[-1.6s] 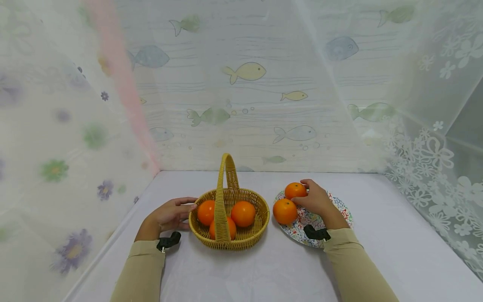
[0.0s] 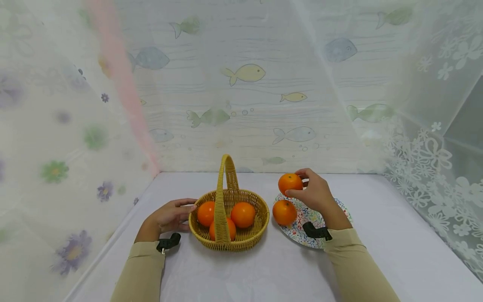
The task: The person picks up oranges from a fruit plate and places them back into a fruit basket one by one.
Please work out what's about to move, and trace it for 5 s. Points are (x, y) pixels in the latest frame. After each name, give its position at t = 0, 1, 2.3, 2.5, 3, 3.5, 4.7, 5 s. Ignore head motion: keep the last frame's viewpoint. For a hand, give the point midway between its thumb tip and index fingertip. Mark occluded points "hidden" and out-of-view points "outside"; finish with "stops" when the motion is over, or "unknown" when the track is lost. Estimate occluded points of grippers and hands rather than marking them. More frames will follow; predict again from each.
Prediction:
orange: (291, 185) (277, 185) (261, 200) (260, 203) (257, 207) (254, 210) (251, 217) (251, 218)
right hand: (288, 182) (274, 183) (258, 201) (257, 203) (254, 207) (251, 210) (248, 217) (248, 217)

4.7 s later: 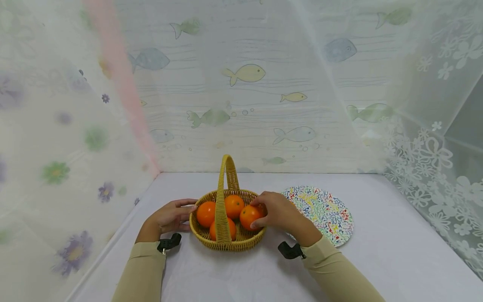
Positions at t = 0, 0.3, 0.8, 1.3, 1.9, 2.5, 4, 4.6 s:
orange: (284, 217) (284, 217) (284, 217) (284, 217) (285, 211) (292, 207) (295, 197) (286, 195)
right hand: (249, 217) (249, 217) (251, 215) (262, 210) (278, 209) (294, 203) (292, 196) (282, 195)

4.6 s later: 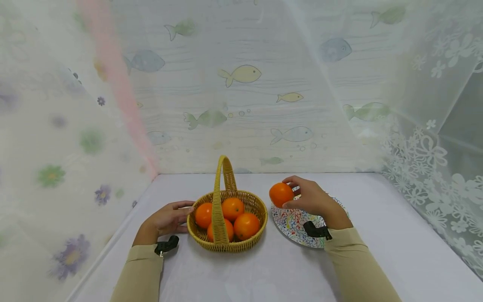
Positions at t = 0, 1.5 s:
orange: (281, 195) (258, 200)
right hand: (280, 195) (256, 200)

